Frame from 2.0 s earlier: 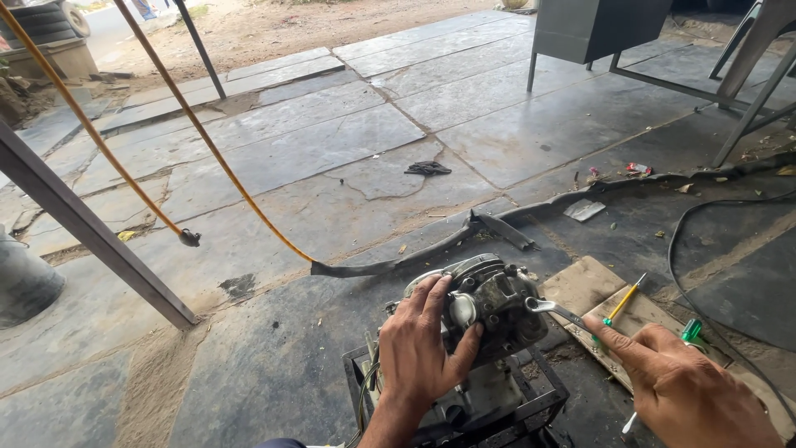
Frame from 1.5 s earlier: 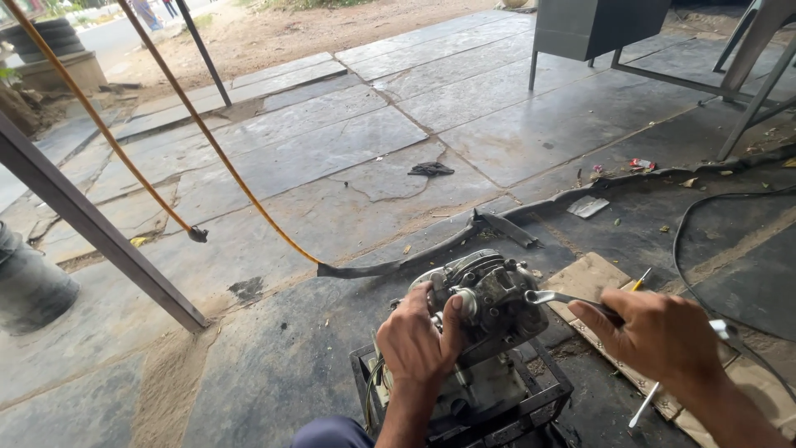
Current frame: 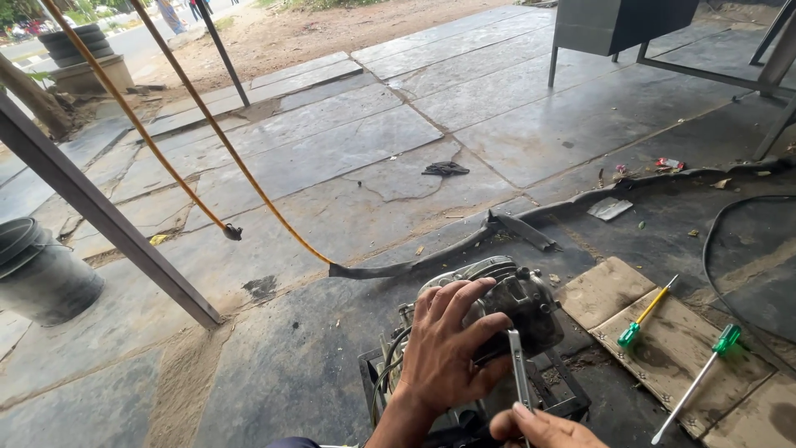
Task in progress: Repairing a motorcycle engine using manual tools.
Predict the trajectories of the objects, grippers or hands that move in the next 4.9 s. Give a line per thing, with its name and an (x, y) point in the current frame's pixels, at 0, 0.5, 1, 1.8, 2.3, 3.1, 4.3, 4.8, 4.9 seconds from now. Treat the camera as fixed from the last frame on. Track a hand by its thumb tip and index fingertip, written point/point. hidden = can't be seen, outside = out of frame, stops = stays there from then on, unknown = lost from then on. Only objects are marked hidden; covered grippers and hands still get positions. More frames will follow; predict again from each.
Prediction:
steel ring spanner: hidden (605, 377) (520, 383) (494, 366) (469, 360) (551, 352) (543, 352) (517, 345) (530, 349)
left hand: (518, 355)/(505, 321) (521, 355)/(506, 315) (524, 364)/(505, 316) (514, 344)/(485, 274) (518, 342)/(478, 281) (523, 349)/(476, 273) (530, 358)/(474, 263) stops

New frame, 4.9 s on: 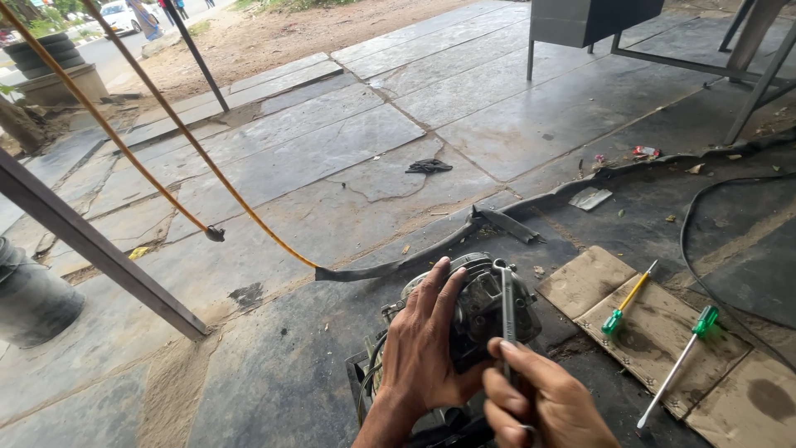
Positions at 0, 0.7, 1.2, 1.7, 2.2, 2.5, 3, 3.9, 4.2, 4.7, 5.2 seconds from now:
steel ring spanner: (509, 348) (537, 353) (591, 350) (585, 338) (581, 329) (589, 326) (604, 305) (593, 265) (601, 264) (587, 246) (559, 227)
motorcycle engine: (460, 336) (461, 338) (464, 339) (461, 337) (463, 338) (465, 338) (466, 340) (467, 337) (465, 335) (463, 332) (459, 318)
left hand: (498, 354)/(453, 267) (484, 346)/(447, 272) (479, 345)/(447, 274) (480, 346)/(446, 273) (483, 346)/(447, 275) (483, 344)/(447, 277) (482, 347)/(449, 281) (485, 350)/(450, 282) (486, 350)/(449, 282) (480, 347)/(449, 282) (488, 343)/(449, 285)
right hand: (513, 341)/(489, 352) (533, 355)/(507, 364) (608, 337)/(579, 365) (587, 327)/(569, 357) (588, 338)/(585, 339) (569, 325)/(611, 352) (578, 311)/(607, 308) (567, 255)/(586, 271) (559, 259)/(585, 271) (563, 234)/(584, 257) (549, 213)/(559, 223)

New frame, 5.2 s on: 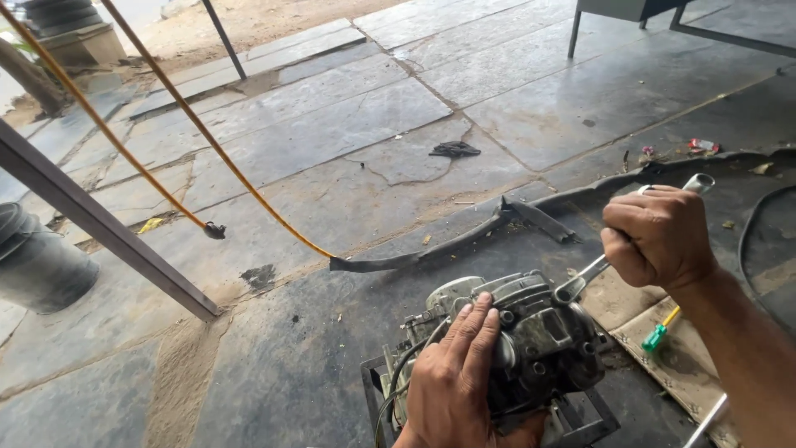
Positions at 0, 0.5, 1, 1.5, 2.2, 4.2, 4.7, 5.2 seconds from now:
steel ring spanner: (628, 244) (658, 265) (650, 267) (652, 261) (730, 238) hidden hidden (537, 392)
motorcycle engine: (502, 356) (500, 363) (498, 367) (497, 361) (493, 369) (494, 380) stops
left hand: (540, 394)/(489, 312) (536, 396)/(486, 316) (530, 400)/(482, 314) (534, 396)/(484, 312) (530, 400)/(483, 315) (533, 396)/(528, 372) stops
right hand: (616, 226)/(628, 238) (633, 247)/(650, 275) (628, 241)/(635, 256) (628, 238)/(639, 258) (699, 226)/(716, 252) unknown

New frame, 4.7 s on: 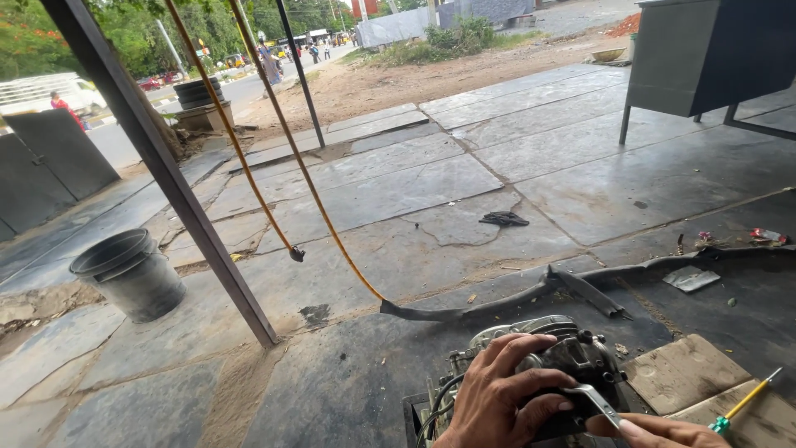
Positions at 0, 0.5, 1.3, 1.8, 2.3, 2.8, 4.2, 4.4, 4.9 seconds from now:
steel ring spanner: hidden (576, 438) (547, 447) (550, 445) (559, 439) outside outside outside outside
motorcycle engine: (532, 389) (534, 393) (544, 394) (544, 400) (550, 398) (555, 396) (552, 395) (549, 395) (537, 400)
left hand: (567, 402)/(567, 385) (562, 400)/(563, 386) (562, 401)/(562, 386) (572, 421)/(560, 394) (577, 420)/(560, 392) (580, 420)/(568, 390) (582, 425)/(567, 387) (579, 422)/(568, 387) (586, 423)/(570, 388)

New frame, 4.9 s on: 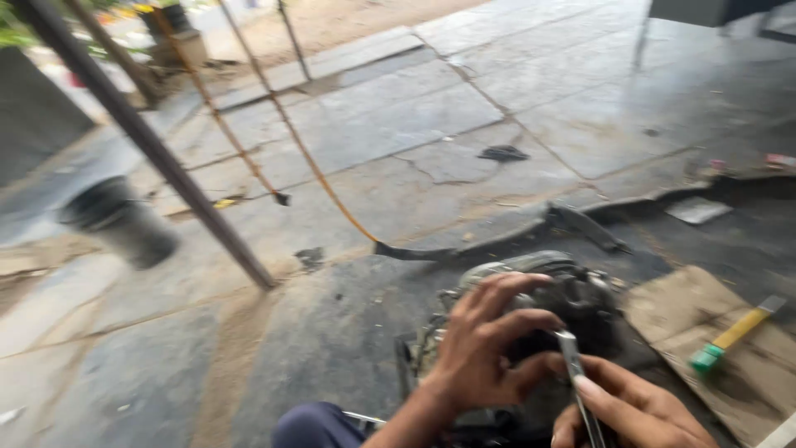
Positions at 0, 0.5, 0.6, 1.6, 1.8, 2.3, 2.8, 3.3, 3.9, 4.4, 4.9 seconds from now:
steel ring spanner: (583, 396) (615, 357) (605, 359) (574, 411) (649, 388) (602, 410) (598, 425) (599, 426) (525, 418) (657, 407) (570, 417)
left hand: (570, 361)/(556, 326) (561, 369)/(555, 338) (560, 370)/(554, 338) (571, 367)/(565, 330) (572, 366)/(562, 329) (570, 364)/(566, 328) (554, 366)/(574, 324) (560, 365)/(576, 320) (571, 363)/(569, 324) (578, 367)/(566, 327) (582, 369)/(570, 325)
right hand: (584, 374)/(563, 367) (609, 360)/(598, 352) (608, 362)/(599, 354) (578, 387)/(558, 378) (652, 379)/(616, 372) (622, 384)/(590, 377) (603, 375)/(582, 378) (616, 385)/(585, 373) (572, 404)/(538, 342) (639, 381)/(612, 392) (596, 399)/(559, 367)

